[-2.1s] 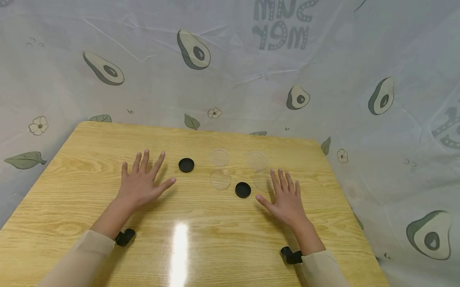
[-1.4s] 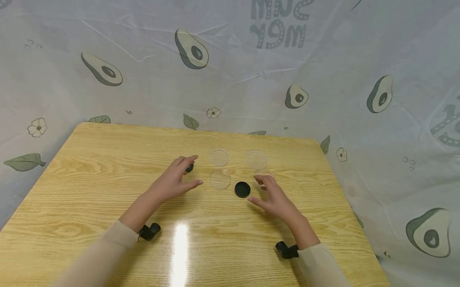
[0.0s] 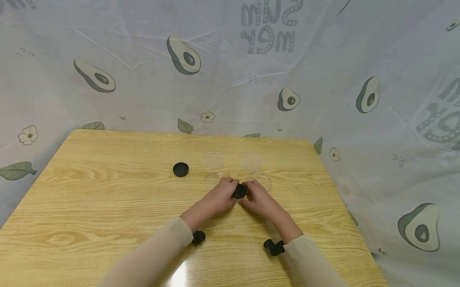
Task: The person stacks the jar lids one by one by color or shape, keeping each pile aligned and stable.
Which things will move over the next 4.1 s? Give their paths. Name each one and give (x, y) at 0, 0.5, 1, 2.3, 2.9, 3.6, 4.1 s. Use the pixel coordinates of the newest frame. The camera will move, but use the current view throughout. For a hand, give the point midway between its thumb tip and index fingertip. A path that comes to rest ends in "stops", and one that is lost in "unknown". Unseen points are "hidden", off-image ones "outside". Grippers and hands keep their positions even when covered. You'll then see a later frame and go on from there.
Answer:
black jar lid: (239, 191) (239, 191) (240, 193) (206, 188) (190, 190) (180, 193) (180, 193)
left hand: (242, 191) (242, 193) (242, 195) (210, 190) (193, 192) (184, 194) (184, 196)
right hand: (244, 192) (244, 194) (244, 194) (211, 190) (195, 191) (185, 194) (185, 194)

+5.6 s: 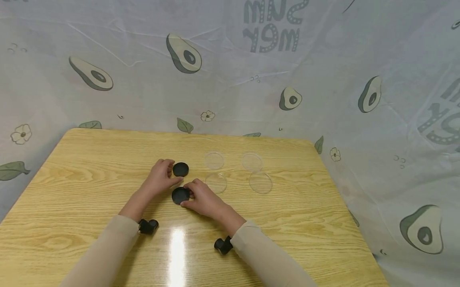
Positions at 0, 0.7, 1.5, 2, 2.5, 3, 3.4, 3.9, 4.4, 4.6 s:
black jar lid: (180, 169) (182, 170) (180, 174) (175, 185) (178, 194) (181, 194) stops
left hand: (182, 170) (186, 170) (184, 175) (179, 188) (182, 196) stops

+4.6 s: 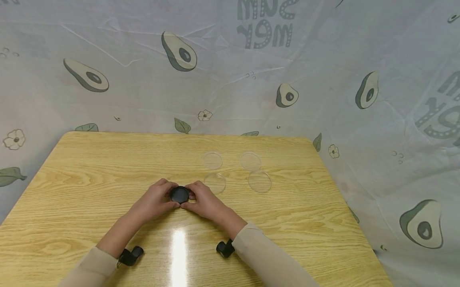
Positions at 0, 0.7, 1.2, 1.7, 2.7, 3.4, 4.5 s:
right hand: (186, 198) (187, 199) (187, 199) (187, 199) (187, 199) (191, 199) (220, 183)

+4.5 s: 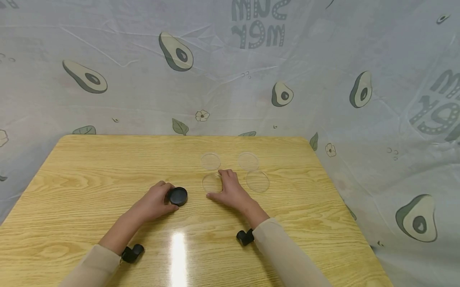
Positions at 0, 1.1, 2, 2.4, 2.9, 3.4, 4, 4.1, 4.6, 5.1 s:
clear jar lid: (213, 184) (214, 188) (217, 195) stops
right hand: (217, 182) (219, 187) (222, 194) (222, 195) (222, 194) (225, 183) (223, 168) (223, 166) (221, 163) (217, 161)

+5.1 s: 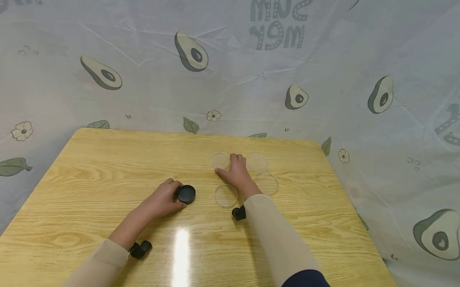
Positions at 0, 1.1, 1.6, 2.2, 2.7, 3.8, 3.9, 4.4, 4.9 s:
clear jar lid: (221, 161) (222, 162) (223, 165) (225, 177) (226, 189) (227, 193) stops
right hand: (228, 162) (228, 164) (230, 167) (232, 179) (234, 189) (234, 195) stops

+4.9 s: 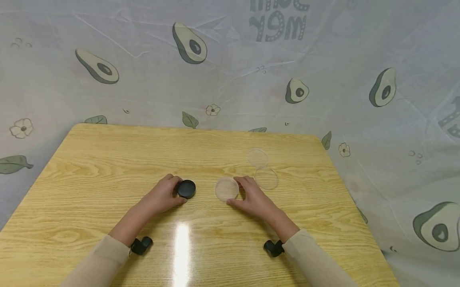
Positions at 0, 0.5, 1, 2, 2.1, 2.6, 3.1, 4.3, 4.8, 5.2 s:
clear jar lid: (267, 179) (267, 179) (267, 179) (266, 178) (266, 178) (266, 177) (266, 177) (265, 187) (266, 190) (266, 191)
right hand: (235, 190) (235, 190) (238, 188) (271, 177) (272, 176) (273, 177) (273, 177) (272, 187) (273, 191) (272, 192)

